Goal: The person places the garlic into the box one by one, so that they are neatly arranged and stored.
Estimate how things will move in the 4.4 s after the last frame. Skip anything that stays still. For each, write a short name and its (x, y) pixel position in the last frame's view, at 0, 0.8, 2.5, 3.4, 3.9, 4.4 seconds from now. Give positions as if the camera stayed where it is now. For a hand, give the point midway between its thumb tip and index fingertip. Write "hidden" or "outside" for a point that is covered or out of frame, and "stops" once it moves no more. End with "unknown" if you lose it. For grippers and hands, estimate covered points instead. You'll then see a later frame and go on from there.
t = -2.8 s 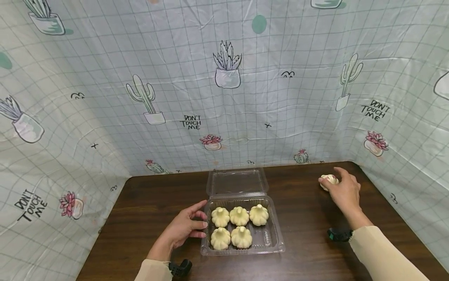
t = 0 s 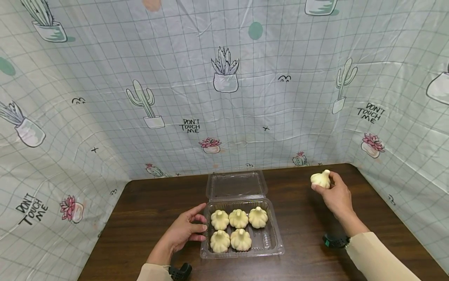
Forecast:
garlic bulb: (321, 180) (312, 186) (279, 206) (262, 229) (261, 234) (260, 237)
right hand: (321, 178) (314, 178) (281, 199) (263, 222) (261, 229) (260, 233)

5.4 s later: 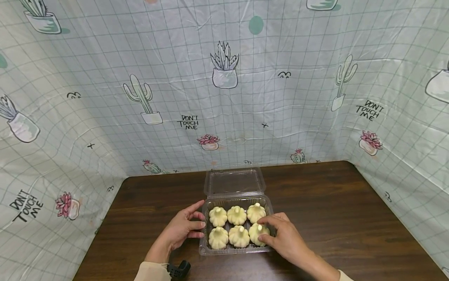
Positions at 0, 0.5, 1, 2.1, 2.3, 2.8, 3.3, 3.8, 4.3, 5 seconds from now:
right hand: (258, 229) (264, 223) (272, 209) (270, 207) (270, 206) (270, 206) (269, 205) (269, 206) (269, 208) (270, 211)

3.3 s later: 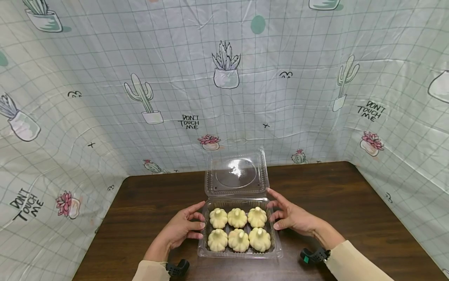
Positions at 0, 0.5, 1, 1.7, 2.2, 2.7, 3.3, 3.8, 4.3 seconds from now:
right hand: (270, 205) (269, 207) (270, 208) (271, 211) (269, 203) (270, 199) (272, 206) (273, 223) (273, 235)

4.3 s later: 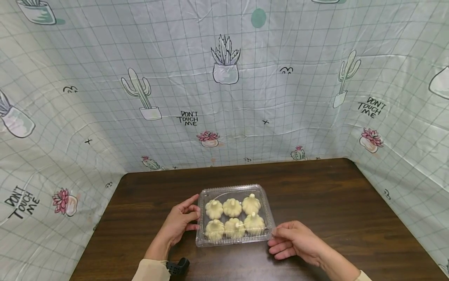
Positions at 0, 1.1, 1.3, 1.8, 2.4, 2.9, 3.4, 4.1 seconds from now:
left hand: (202, 202) (203, 226) (206, 235) stops

